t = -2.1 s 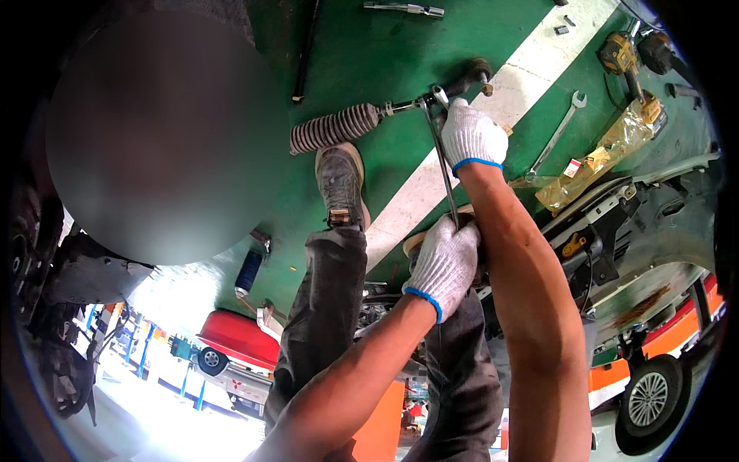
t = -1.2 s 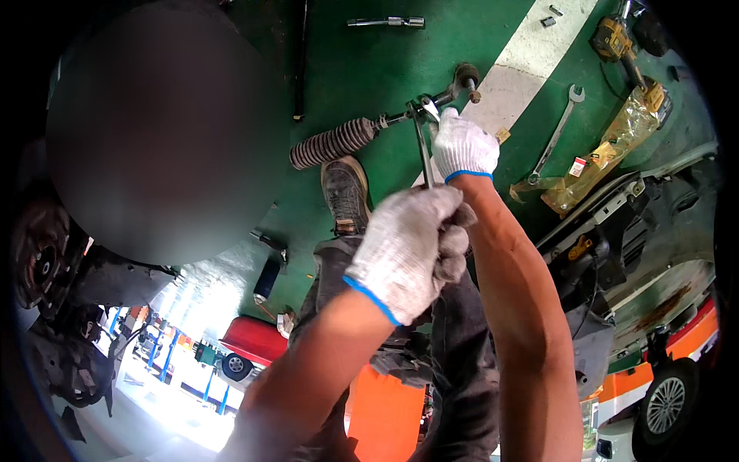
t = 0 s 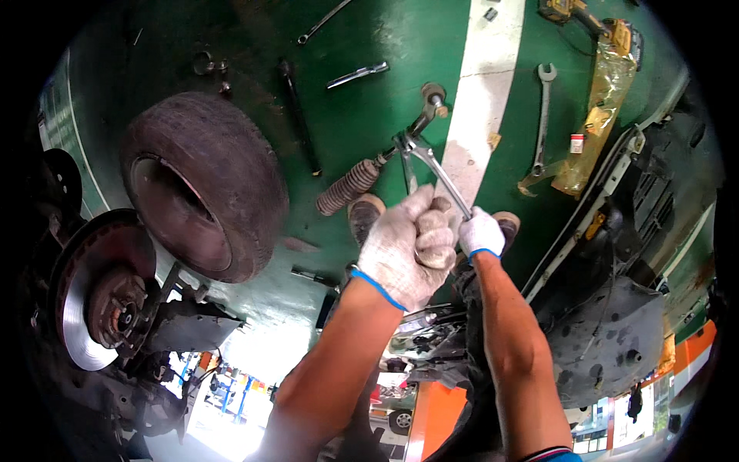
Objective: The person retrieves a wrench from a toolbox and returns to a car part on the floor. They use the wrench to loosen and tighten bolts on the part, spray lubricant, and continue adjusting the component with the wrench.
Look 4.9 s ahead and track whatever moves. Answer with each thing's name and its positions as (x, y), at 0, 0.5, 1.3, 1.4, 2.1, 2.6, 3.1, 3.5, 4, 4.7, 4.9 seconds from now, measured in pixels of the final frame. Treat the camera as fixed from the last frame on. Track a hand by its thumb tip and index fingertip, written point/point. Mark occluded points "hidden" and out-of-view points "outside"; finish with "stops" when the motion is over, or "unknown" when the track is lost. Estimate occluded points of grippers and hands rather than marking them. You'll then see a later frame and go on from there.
tie rod assembly with ribbed rubber boot: (386, 156) (386, 156) (386, 156) (386, 156) (386, 156) (386, 156) (386, 156) (386, 156) (386, 156) (359, 141) (356, 139)
large combination wrench: (411, 184) (401, 196) (376, 186) (376, 186) (394, 194) (391, 194) (381, 189) (380, 189) (390, 191) (395, 186) (396, 185)
silver adjustable wrench: (443, 179) (444, 171) (436, 168) (436, 169) (480, 208) (447, 178) (441, 179) (433, 176) (431, 167) (419, 166) (417, 164)
left hand: (428, 191)/(447, 204) (408, 207)/(433, 219) (371, 196)/(397, 206) (372, 200)/(398, 213) (402, 214)/(413, 226) (397, 212)/(408, 224) (381, 207)/(395, 220) (383, 209)/(393, 220) (401, 217)/(406, 235) (425, 221)/(429, 242) (429, 225)/(432, 244)
right hand: (469, 218)/(471, 219) (458, 210)/(469, 208) (461, 200)/(462, 198) (460, 200)/(462, 198) (487, 263)/(495, 229) (481, 228)/(474, 194) (470, 226)/(464, 192) (452, 218)/(453, 190) (453, 213)/(463, 218) (447, 209)/(448, 214) (443, 209)/(446, 214)

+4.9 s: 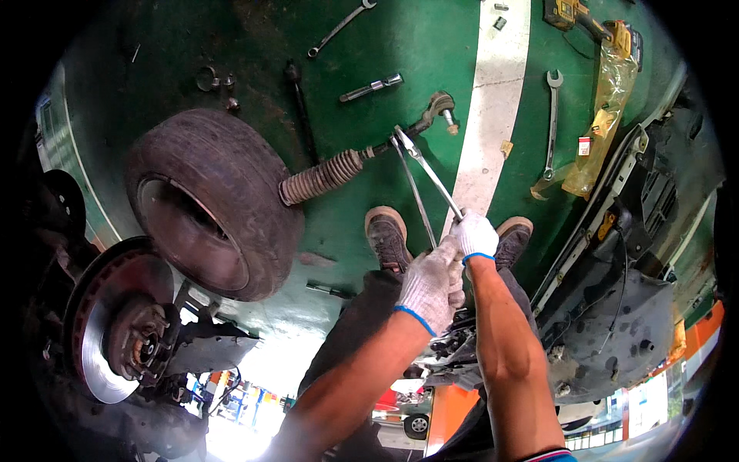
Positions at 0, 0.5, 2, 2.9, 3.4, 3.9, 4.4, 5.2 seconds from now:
tie rod assembly with ribbed rubber boot: (372, 151) (394, 172) (395, 172) (395, 172) (395, 172) (394, 159) (381, 192) (384, 222)
large combination wrench: (417, 198) (435, 215) (326, 173) (391, 236) (449, 214) stops
silver adjustable wrench: (431, 173) (447, 186) (456, 191) (448, 178) (445, 170) (454, 176) (483, 197) (483, 197)
left hand: (453, 235)/(457, 254) (458, 231)/(467, 251) (329, 223)/(331, 237) (423, 277)/(424, 286) (443, 250)/(432, 244) (411, 156)/(398, 143) (408, 180)/(391, 166) (411, 201)/(398, 186)
right hand: (459, 216)/(461, 221) (481, 223)/(482, 226) (482, 218)/(483, 214) (477, 224)/(487, 217) (469, 202)/(476, 189) (478, 209)/(487, 202) (458, 120)/(460, 126) (456, 202)/(442, 170)

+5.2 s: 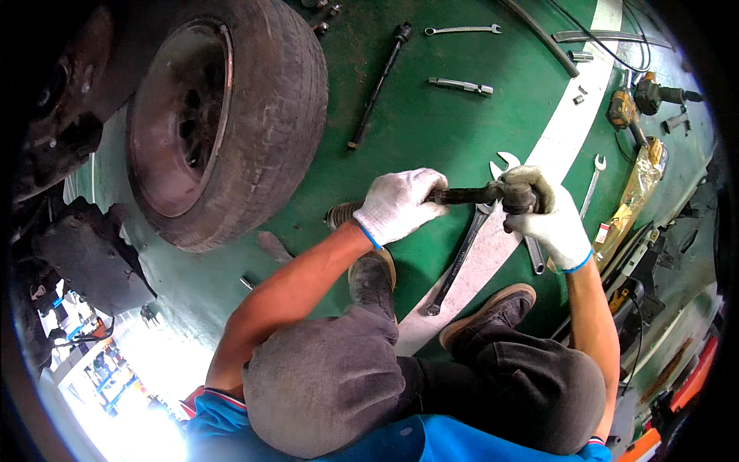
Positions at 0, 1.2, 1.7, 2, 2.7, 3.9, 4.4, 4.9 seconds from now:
tie rod assembly with ribbed rubber boot: (432, 196) (436, 202) (439, 206) (438, 202) (432, 194) (442, 202) stops
right hand: (511, 214)/(507, 178) (533, 202)/(517, 191) (533, 182)/(517, 172) (516, 177)/(519, 192) (528, 181)/(516, 188) (543, 210)/(531, 215) (527, 168)/(512, 158) (529, 165)/(522, 187)

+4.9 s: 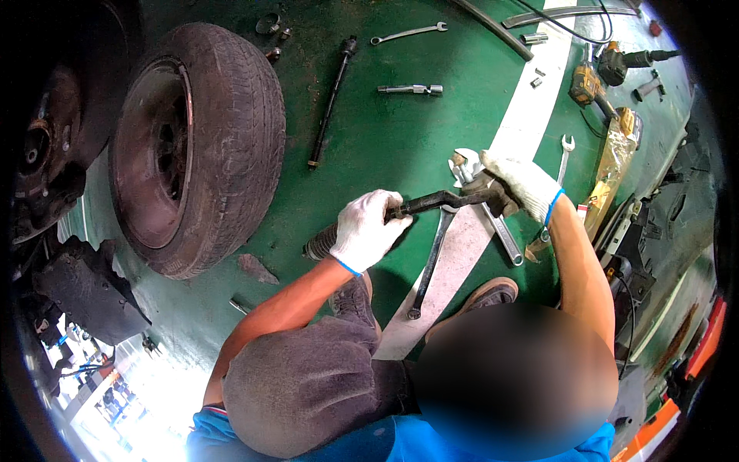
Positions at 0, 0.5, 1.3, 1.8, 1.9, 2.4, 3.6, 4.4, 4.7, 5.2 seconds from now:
tie rod assembly with ribbed rubber boot: (398, 211) (391, 207) (395, 205) (392, 207) (397, 207) (393, 205) (392, 208) (394, 214) (391, 204) (408, 194)
right hand: (486, 157)/(483, 181) (495, 174)/(479, 162) (493, 160)/(493, 183) (497, 155)/(494, 175) (486, 162)/(486, 185) (478, 163)/(476, 179) (487, 158)/(471, 151) (475, 161)/(472, 179) (491, 156)/(481, 171) (481, 149)/(462, 162)

